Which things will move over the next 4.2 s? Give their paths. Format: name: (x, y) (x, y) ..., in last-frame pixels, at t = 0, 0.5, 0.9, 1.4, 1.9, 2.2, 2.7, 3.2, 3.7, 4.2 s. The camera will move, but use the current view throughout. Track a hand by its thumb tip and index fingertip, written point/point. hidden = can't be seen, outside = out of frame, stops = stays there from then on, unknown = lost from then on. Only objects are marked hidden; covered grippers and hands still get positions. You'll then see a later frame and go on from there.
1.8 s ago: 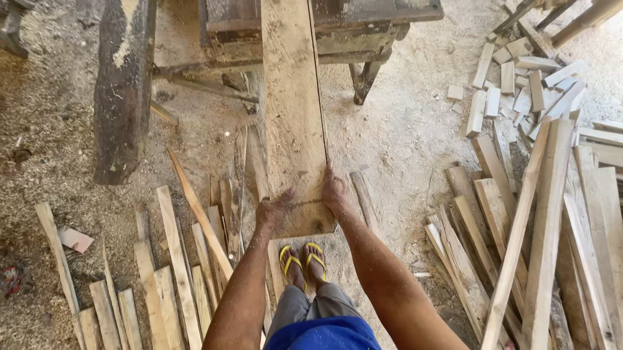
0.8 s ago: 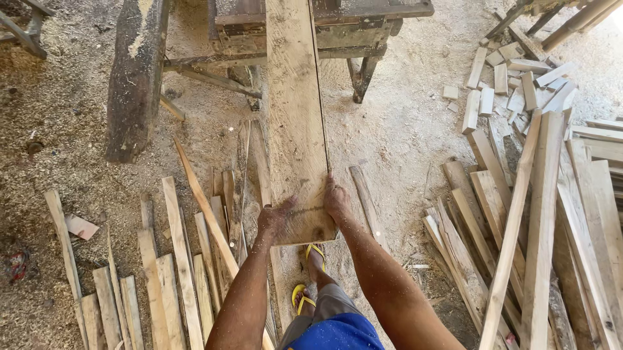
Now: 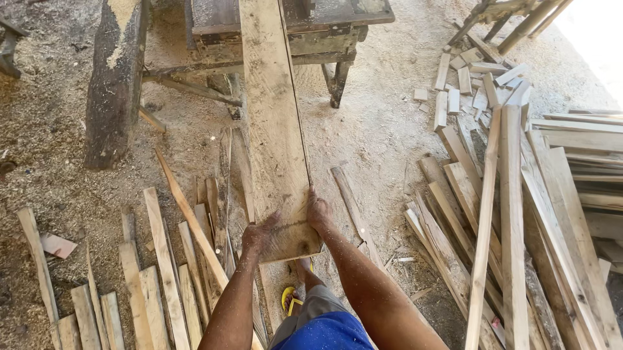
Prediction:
wide wooden plank: (274, 128) (274, 135) (274, 139) (279, 152) (283, 159) (283, 170) (285, 182) (285, 193) (288, 208) (290, 227)
long thin wood strip: (301, 119) (301, 126) (302, 130) (307, 143) (311, 149) (312, 160) (314, 172) (315, 182) (317, 197) (321, 211)
left hand: (279, 213)/(275, 227) (277, 224)/(268, 239) (279, 231)/(272, 251) (286, 241)/(276, 255) (292, 252)/(282, 264) (293, 262)/(283, 275) (296, 277)/(282, 284) (297, 293)/(291, 291) (300, 307)/(287, 313) (305, 333)/(290, 330)
right hand: (313, 186)/(308, 210) (312, 196)/(312, 212) (313, 201)/(313, 217) (317, 211)/(318, 224) (325, 219)/(327, 231) (322, 228)/(327, 241) (327, 241)/(326, 257) (328, 254)/(330, 263) (332, 270)/(333, 279) (334, 289)/(334, 299)

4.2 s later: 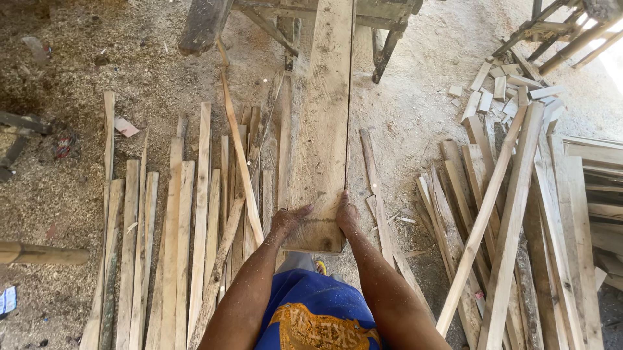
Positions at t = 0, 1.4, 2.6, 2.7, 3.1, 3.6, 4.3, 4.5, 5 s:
wide wooden plank: (324, 124) (315, 180) (322, 123) (323, 109) (326, 32) stops
long thin wood strip: (350, 124) (345, 176) (374, 139) (375, 133) (375, 96) (377, 133) (393, 169) (397, 184) (410, 182)
left hand: (315, 208)/(300, 216) (304, 258)/(281, 253) (302, 196)/(291, 213) (304, 175)/(293, 193) (312, 87)/(279, 88) (374, 128)/(354, 125) (403, 173)/(382, 173) (394, 137)/(375, 135) (400, 158)/(401, 158)
right hand: (346, 188)/(341, 210) (339, 240)/(341, 249) (370, 182)/(383, 189) (371, 173)/(382, 182) (372, 138)/(381, 149) (377, 184)/(384, 192) (385, 220)/(403, 204) (395, 227)/(406, 219) (423, 247)/(427, 243)

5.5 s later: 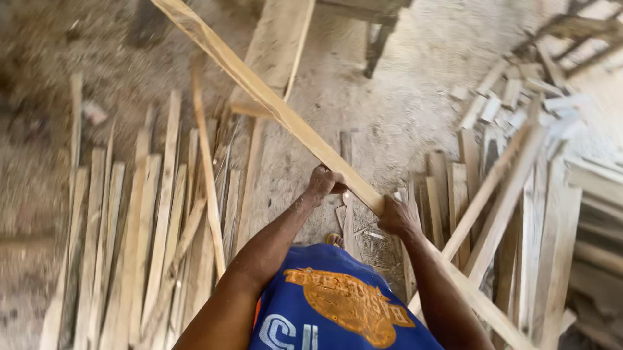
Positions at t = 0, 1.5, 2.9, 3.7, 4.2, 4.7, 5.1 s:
left hand: (342, 175)/(343, 168) (223, 167)/(228, 178) (454, 16)/(452, 23) outside outside outside outside
right hand: (383, 217)/(385, 206) (234, 176)/(231, 151) (448, 17)/(447, 22) outside outside outside outside

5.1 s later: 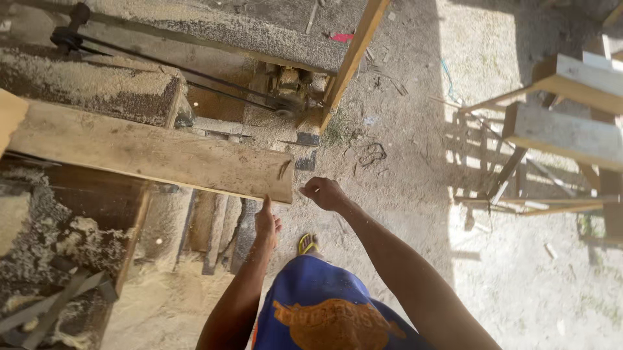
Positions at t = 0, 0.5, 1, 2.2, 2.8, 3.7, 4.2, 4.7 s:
wide wooden plank: (146, 153) (178, 166) (207, 156) (414, 207) (477, 221) (538, 243) (541, 234) (525, 233)
left hand: (266, 192)/(275, 201) (259, 191)/(255, 210) (273, 174)/(274, 193) (469, 224)/(449, 219) (514, 234)/(492, 243) (547, 253)/(531, 252) (561, 240)/(540, 244) (537, 241)/(523, 234)
right hand: (297, 189)/(305, 188) (266, 163)/(275, 171) (279, 150)/(282, 164) (457, 190)/(444, 208) (504, 202)/(490, 219) (562, 247)/(531, 218) (544, 207)/(536, 228) (535, 208)/(531, 230)

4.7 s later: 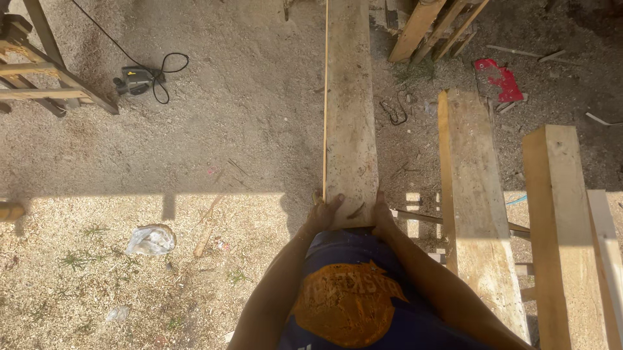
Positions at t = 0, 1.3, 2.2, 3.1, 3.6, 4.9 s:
wide wooden plank: (349, 115) (348, 104) (342, 91) (342, 73) (342, 67) (347, 58)
left hand: (342, 209)/(347, 193) (345, 198)/(337, 180) (338, 180)/(333, 176) (335, 159)/(323, 165) (337, 161)/(339, 153) (336, 166)/(344, 152)
right hand: (379, 189)/(353, 198) (379, 179)/(356, 194) (372, 167)/(351, 181) (370, 149)/(348, 160) (371, 142)/(352, 155) (376, 139)/(354, 150)

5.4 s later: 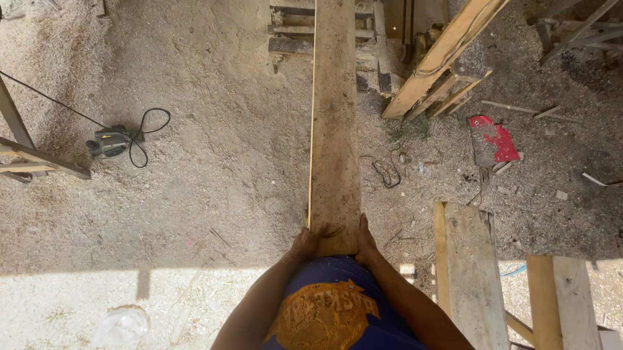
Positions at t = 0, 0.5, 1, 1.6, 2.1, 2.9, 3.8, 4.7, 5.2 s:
wide wooden plank: (335, 128) (336, 102) (336, 84) (337, 73) (336, 59) (338, 54) (335, 46) (336, 23) (336, 13)
left hand: (330, 229)/(323, 210) (328, 192)/(311, 196) (330, 180)/(322, 177) (328, 165)/(314, 174) (326, 148)/(310, 162) (315, 137)/(324, 156) (312, 127)/(320, 145) (313, 101)/(322, 120) (314, 87)/(322, 107)
right hand: (366, 204)/(344, 210) (365, 182)/(350, 191) (365, 163)/(347, 172) (365, 153)/(352, 164) (364, 137)/(346, 151) (362, 130)/(339, 144) (359, 114)/(337, 127) (360, 91)/(340, 106) (361, 79)/(342, 95)

